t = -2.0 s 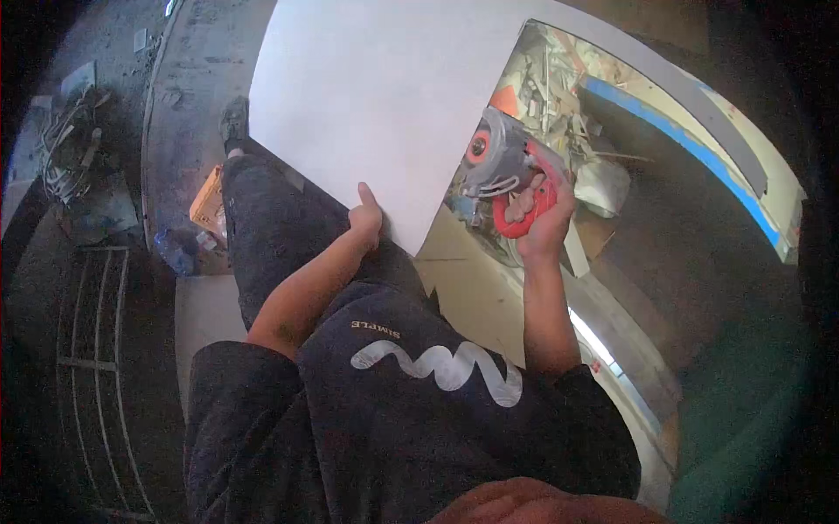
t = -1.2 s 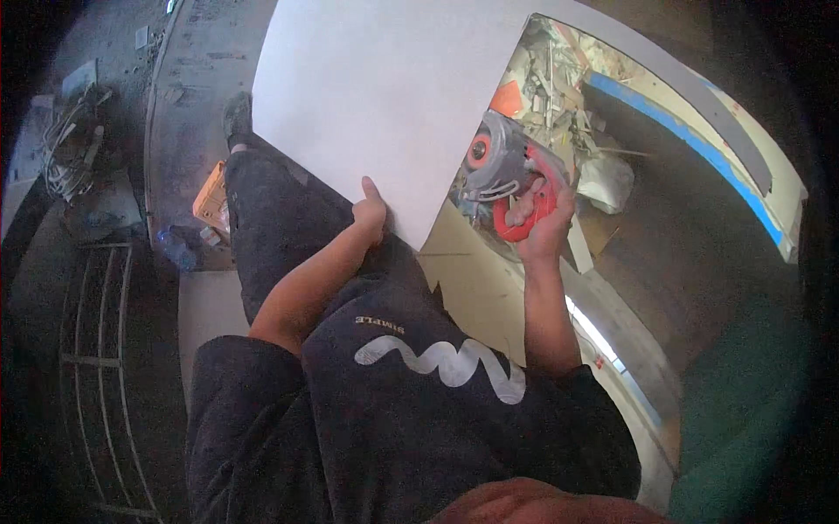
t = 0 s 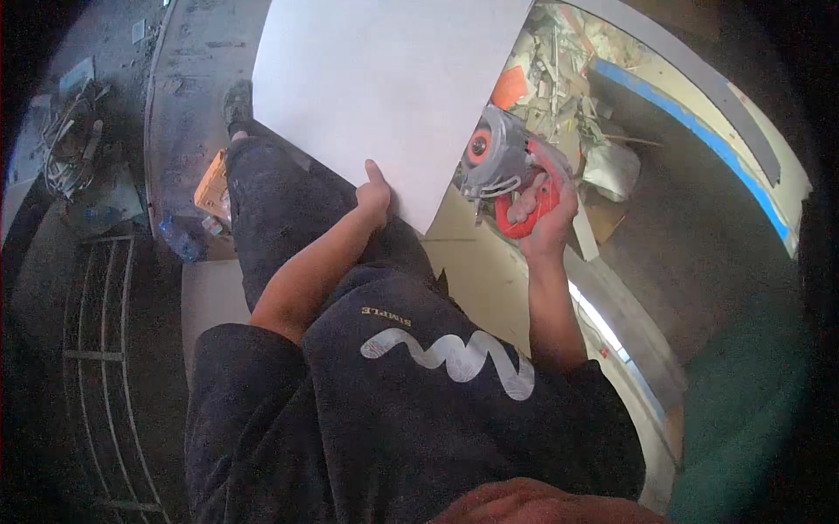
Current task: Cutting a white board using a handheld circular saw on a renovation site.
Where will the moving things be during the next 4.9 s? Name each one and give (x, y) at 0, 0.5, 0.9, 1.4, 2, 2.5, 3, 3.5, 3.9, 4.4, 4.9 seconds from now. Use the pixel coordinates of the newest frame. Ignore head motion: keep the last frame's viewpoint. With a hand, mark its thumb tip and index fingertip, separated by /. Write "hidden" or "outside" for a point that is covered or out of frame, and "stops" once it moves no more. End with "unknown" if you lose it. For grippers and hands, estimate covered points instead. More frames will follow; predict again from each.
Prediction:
left hand: (371, 160)/(373, 192) (371, 159)/(372, 190) (371, 158)/(377, 189) (376, 154)/(379, 186) (375, 149)/(380, 181) (376, 147)/(379, 177) (377, 144)/(378, 174) unknown
right hand: (562, 176)/(538, 154) (556, 174)/(536, 154) (556, 177)/(533, 155) (554, 176)/(535, 156) (552, 171)/(533, 151) (560, 172)/(528, 153) (556, 172)/(526, 151) (556, 174)/(526, 155) (552, 168)/(524, 149) (552, 174)/(522, 152) (552, 177)/(519, 155)

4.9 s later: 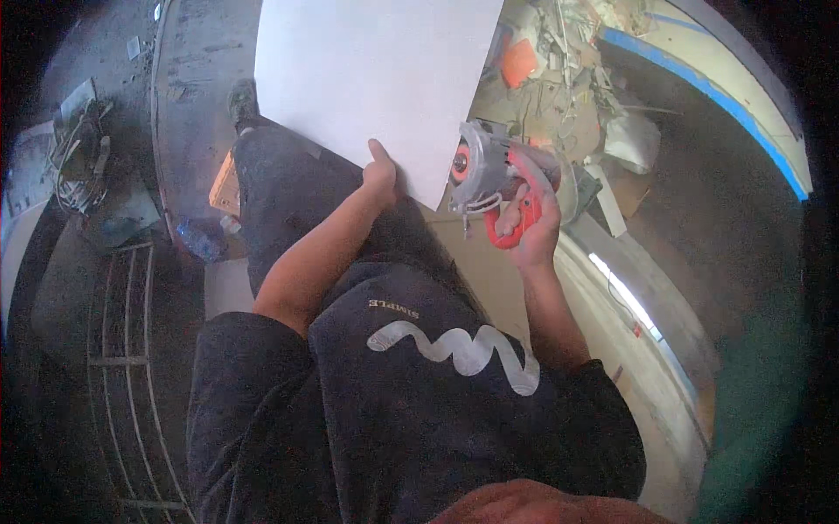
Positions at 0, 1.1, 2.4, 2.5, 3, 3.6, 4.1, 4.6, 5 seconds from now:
red and gray handheld circular saw: (496, 177) (491, 179) (492, 182) (491, 180) (491, 182) (488, 182) (490, 185) (485, 185) (482, 193)
right hand: (550, 185)/(516, 160) (542, 187)/(514, 168) (536, 190)/(511, 169) (538, 188)/(511, 167) (539, 192)/(508, 169) (535, 192)/(506, 170) (535, 194)/(503, 174) (527, 193)/(499, 177) (528, 201)/(501, 190)

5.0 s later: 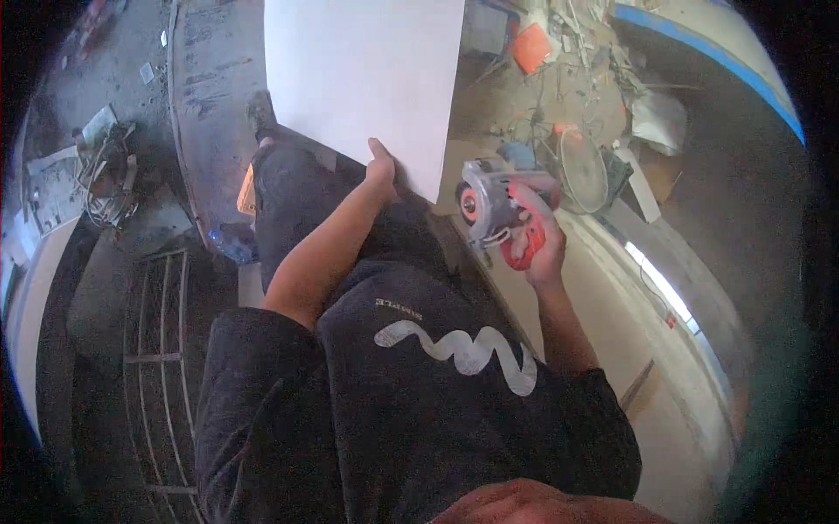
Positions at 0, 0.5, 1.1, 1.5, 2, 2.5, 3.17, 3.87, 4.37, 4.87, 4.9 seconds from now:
white L-shaped board: (371, 63) (359, 58) (337, 60) (353, 57) (373, 54) (344, 45) (240, 21) (245, 67) (223, 69) (226, 73) (233, 73)
red and gray handheld circular saw: (502, 207) (506, 207) (498, 181) (534, 104) (547, 29) (547, 138) (438, 179) (398, 117) (383, 71) (408, 74) (408, 74)
left hand: (374, 138)/(391, 162) (349, 157)/(370, 177) (336, 175)/(372, 190) (365, 169)/(377, 192) (397, 169)/(388, 171) (361, 171)/(369, 181) (294, 205)/(308, 174) (204, 182)/(188, 154) (185, 208)/(159, 197) (173, 193)/(176, 191) (176, 188)/(182, 185)
right hand: (549, 212)/(521, 202) (557, 190)/(520, 181) (566, 168)/(523, 161) (617, 117)/(569, 88) (603, 59)/(575, 22) (609, 142)/(581, 126) (496, 175)/(474, 165) (412, 118)/(403, 120) (397, 76)/(394, 75) (298, 172)/(298, 165) (284, 186)/(289, 176)

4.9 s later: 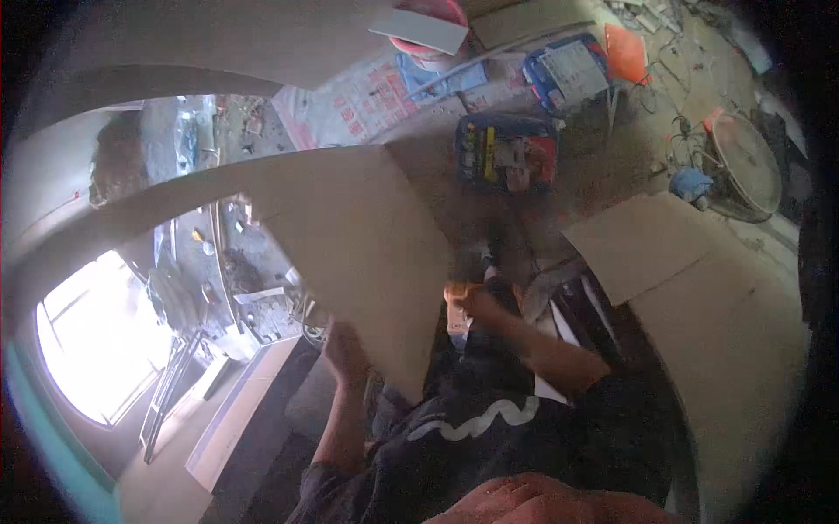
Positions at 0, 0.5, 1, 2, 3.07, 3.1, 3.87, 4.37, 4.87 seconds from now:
white L-shaped board: (361, 242) (346, 186) (346, 217) (305, 253) (322, 257) (322, 255) (307, 217) (304, 239) (317, 227)
red and gray handheld circular saw: (522, 159) (522, 159) (522, 159) (522, 159) (522, 159) (522, 159) (522, 159) (508, 142) (501, 241)
left hand: (342, 326)/(348, 323) (400, 274)/(383, 249) (201, 149)/(224, 132) (214, 367)/(229, 365) (261, 447)/(256, 436) (256, 444)/(251, 433) (230, 383)/(221, 377) (234, 453)/(224, 456) (249, 398)/(247, 394)
right hand: (458, 305)/(463, 295) (444, 353)/(438, 320) (408, 344)/(401, 314) (424, 147)/(441, 128) (387, 80)/(395, 73) (394, 87)/(401, 77) (520, 254)/(529, 249) (571, 230)/(562, 236) (552, 198)/(522, 198)

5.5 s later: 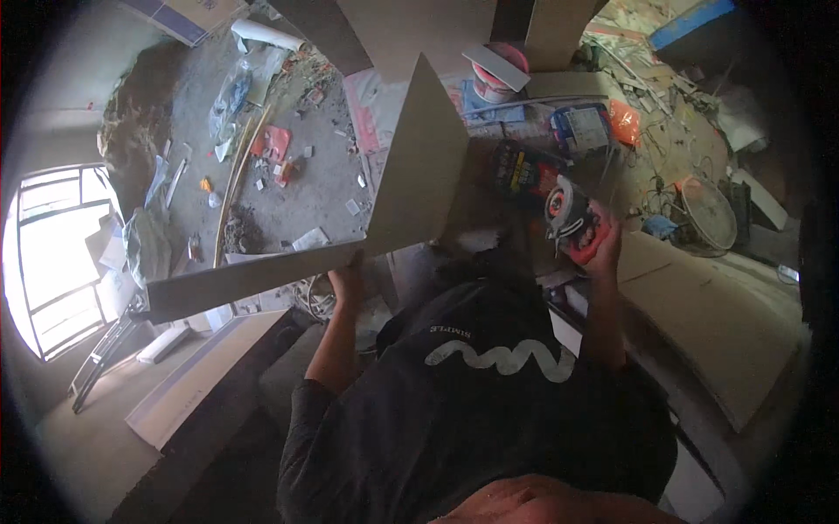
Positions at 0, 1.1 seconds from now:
white L-shaped board: (417, 170) (443, 186)
red and gray handheld circular saw: (574, 220) (582, 189)
left hand: (360, 256)/(353, 251) (408, 293)/(394, 290)
right hand: (613, 216)/(593, 205) (608, 182)/(588, 175)

